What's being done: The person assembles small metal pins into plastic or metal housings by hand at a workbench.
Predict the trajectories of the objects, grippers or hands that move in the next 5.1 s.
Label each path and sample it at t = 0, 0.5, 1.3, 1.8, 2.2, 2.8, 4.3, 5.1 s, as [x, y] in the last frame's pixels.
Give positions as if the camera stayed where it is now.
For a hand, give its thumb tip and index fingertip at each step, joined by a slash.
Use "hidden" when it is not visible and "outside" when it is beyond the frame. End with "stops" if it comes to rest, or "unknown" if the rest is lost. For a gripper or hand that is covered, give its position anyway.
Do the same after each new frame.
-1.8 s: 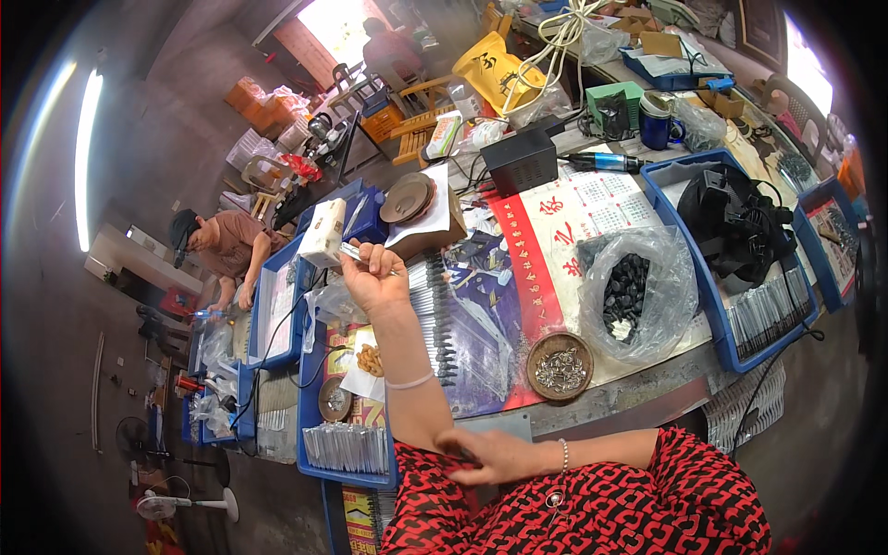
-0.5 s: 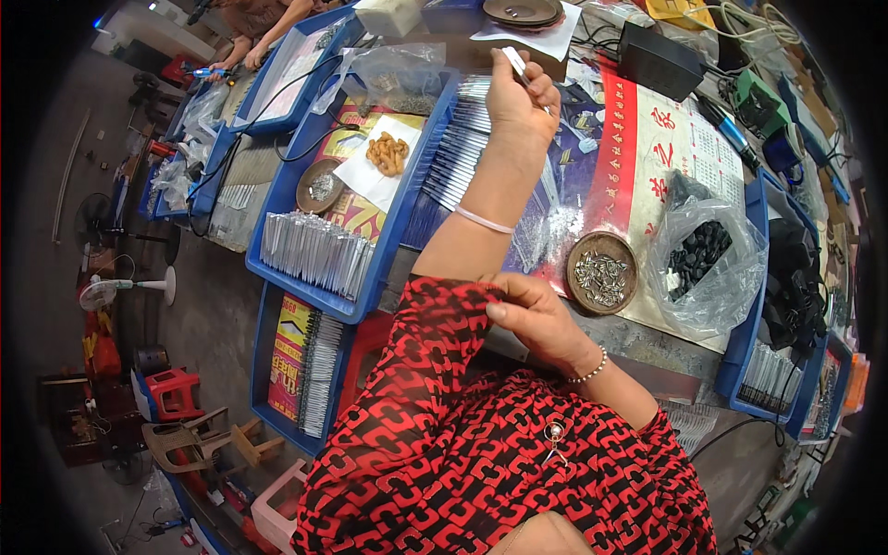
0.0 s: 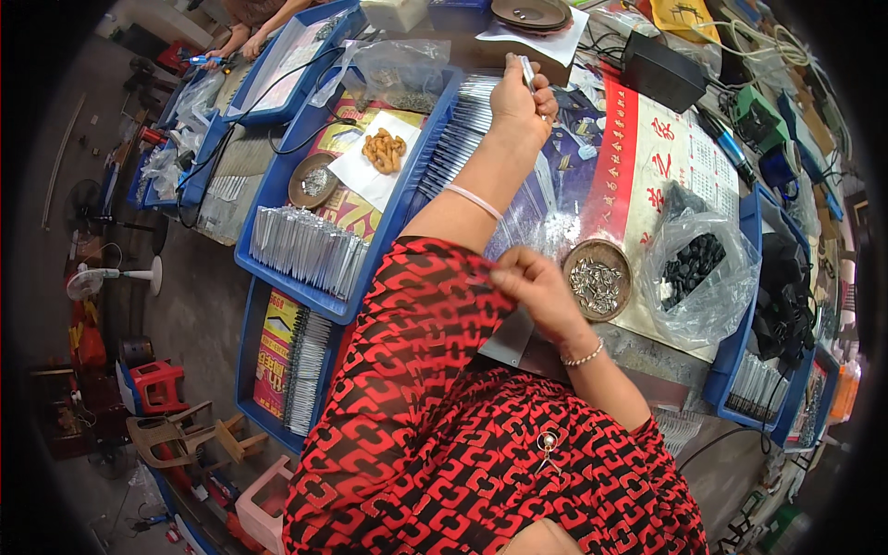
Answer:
silver metal tube housing: [526, 71] [584, 91] [544, 139] [562, 284] [560, 319] [576, 318] [563, 298] [573, 300]
left hand: [505, 55]/[535, 67] [567, 70]/[594, 93] [543, 118]/[555, 139] [552, 252]/[579, 278] [563, 285]/[584, 309] [571, 297]/[584, 324] [562, 275]/[577, 297] [569, 274]/[587, 300]
right hand: [496, 275]/[493, 273] [506, 314]/[500, 299] [518, 242]/[523, 236] [588, 283]/[587, 263] [579, 303]/[581, 303] [682, 269]/[685, 265] [614, 246]/[598, 249] [609, 246]/[595, 257]

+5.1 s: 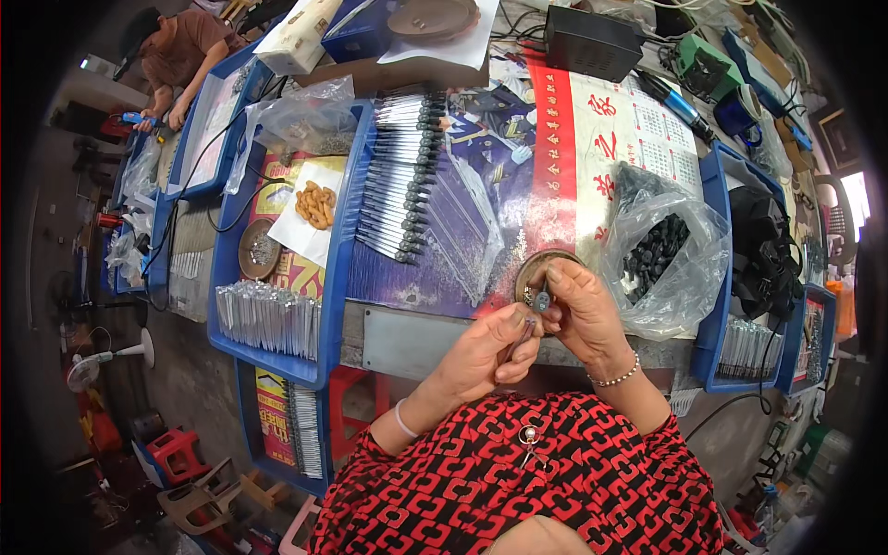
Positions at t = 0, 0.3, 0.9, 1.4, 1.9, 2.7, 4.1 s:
silver metal tube housing: [524, 333] [528, 330] [523, 338] [521, 339] [498, 332] [492, 331] [494, 321]
black plastic end cap: [541, 300] [538, 306] [534, 313] [532, 314] [504, 307] [496, 306] [497, 299]
left hand: [515, 309]/[539, 329] [518, 308]/[540, 327] [516, 302]/[540, 320] [515, 304]/[536, 324] [489, 299]/[517, 314] [479, 299]/[507, 312] [481, 295]/[509, 306]
right hand: [554, 269]/[541, 282] [548, 276]/[537, 289] [542, 289]/[532, 298] [539, 289]/[528, 300] [586, 266]/[585, 271] [583, 279]/[578, 290] [568, 291]/[569, 294]

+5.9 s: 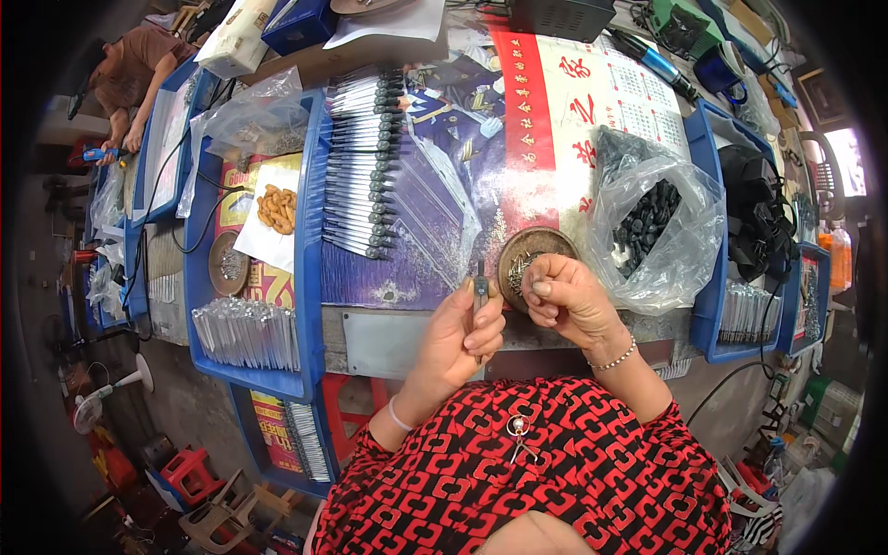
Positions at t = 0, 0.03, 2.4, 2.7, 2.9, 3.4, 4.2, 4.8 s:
black plastic end cap: [481, 286] [481, 286] hidden [478, 287] [476, 288] [474, 289] [483, 292] [502, 290]
small metal pin: hidden hidden hidden hidden hidden hidden [550, 274] [510, 292]
right hand: [540, 285]/[540, 281] [539, 285]/[539, 282] [528, 272]/[520, 283] [530, 270]/[516, 280] [528, 271]/[521, 280] [560, 291]/[564, 276] [559, 273]/[558, 263] [525, 308]/[528, 299]

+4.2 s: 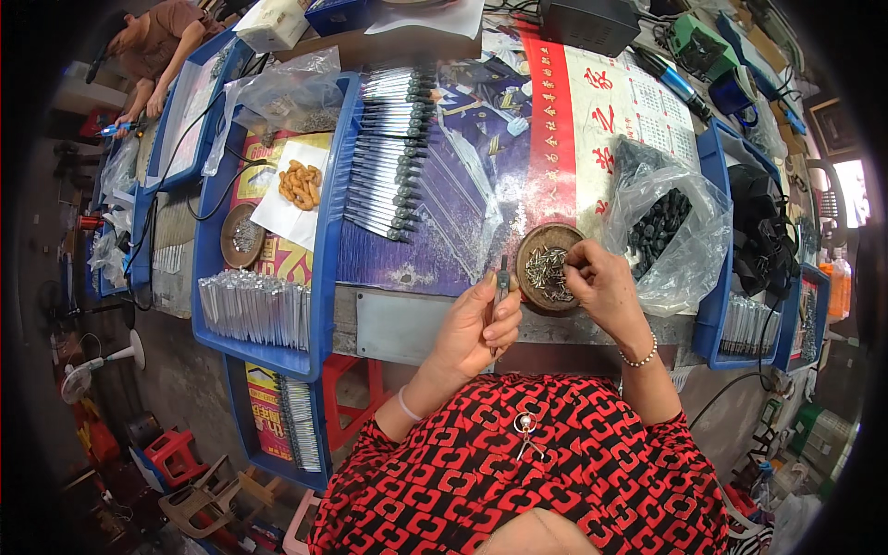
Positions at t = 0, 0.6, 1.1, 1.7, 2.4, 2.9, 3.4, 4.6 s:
silver metal tube housing: [498, 305] [512, 306] [524, 311] [539, 325] [503, 313] [513, 305] [514, 310] [518, 304]
black plastic end cap: [502, 279] [523, 277] [534, 284] [552, 306] [511, 287] [522, 282] stops
small metal pin: [565, 271] [532, 278] [541, 279] hidden hidden hidden hidden hidden
small metal pin: hidden hidden hidden hidden hidden [555, 274] [530, 286] [530, 279]
left hand: [484, 275]/[514, 284] [504, 273]/[524, 288] [514, 282]/[532, 284] [540, 305]/[550, 309] [495, 283]/[520, 291] [505, 274]/[530, 287] [505, 275]/[525, 284] [510, 278]/[523, 276]
right hand: [574, 269]/[574, 260] [545, 295]/[549, 286] [541, 299]/[549, 290] [552, 305]/[551, 290] [567, 274]/[572, 267] [566, 275]/[560, 265] [539, 297]/[546, 287] [533, 288]/[541, 278]

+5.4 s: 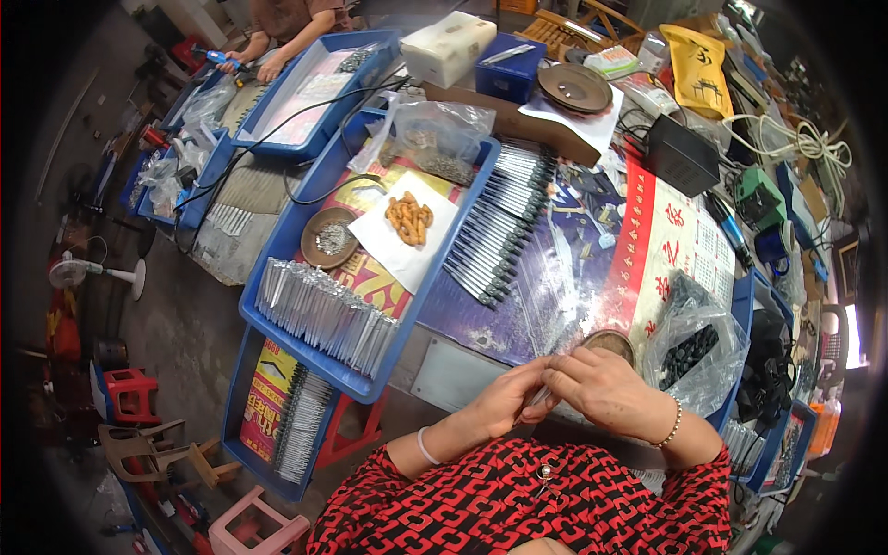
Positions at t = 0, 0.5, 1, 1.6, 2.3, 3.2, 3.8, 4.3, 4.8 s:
silver metal tube housing: [542, 393] [533, 247] [506, 214] hidden hidden hidden hidden hidden hidden
left hand: [549, 367]/[569, 368] [459, 326]/[468, 304] [477, 355]/[468, 327] [481, 359]/[472, 331] [540, 356]/[542, 334] [535, 351]/[534, 337] [530, 344]/[532, 331] [532, 346]/[535, 335] [531, 347]/[534, 338]
right hand: [567, 392]/[560, 375] [560, 265]/[561, 253] [527, 228]/[526, 218] [540, 240]/[547, 230] [566, 331]/[558, 342] [557, 341]/[547, 349] [552, 340]/[540, 343] [553, 343]/[542, 346] [551, 346]/[542, 351]

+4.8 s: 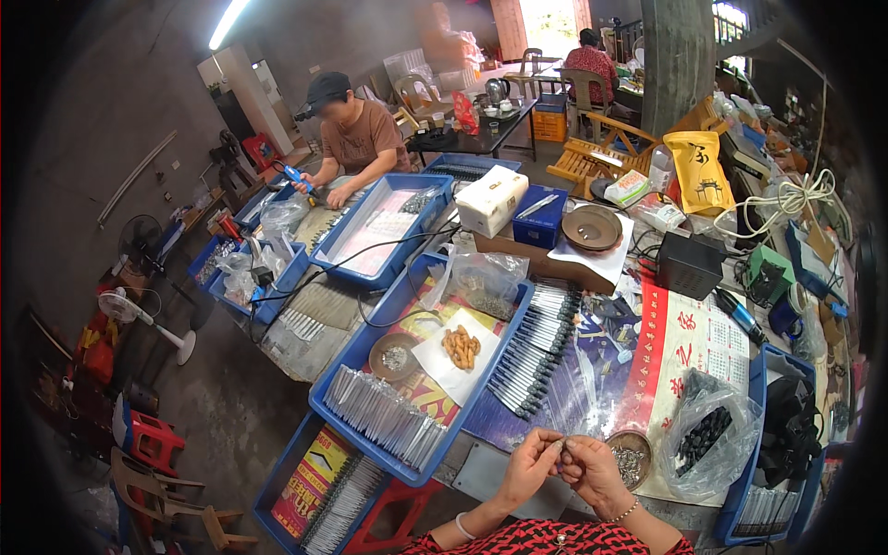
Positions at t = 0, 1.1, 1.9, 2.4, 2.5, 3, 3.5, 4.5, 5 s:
left hand: [557, 445]/[560, 439] [550, 456]/[560, 446] [544, 458]/[555, 446] [546, 464]/[555, 449] [548, 465]/[556, 450] [549, 454]/[581, 454] [556, 479]/[593, 483] [567, 461]/[604, 472] [568, 474]/[606, 486]
right hand: [573, 443]/[566, 447] [567, 455]/[560, 460] [572, 453]/[566, 451] [572, 458]/[565, 456] [572, 461]/[564, 459] [559, 487]/[550, 484] [565, 512]/[555, 511] [577, 495]/[562, 495] [590, 517]/[565, 518]

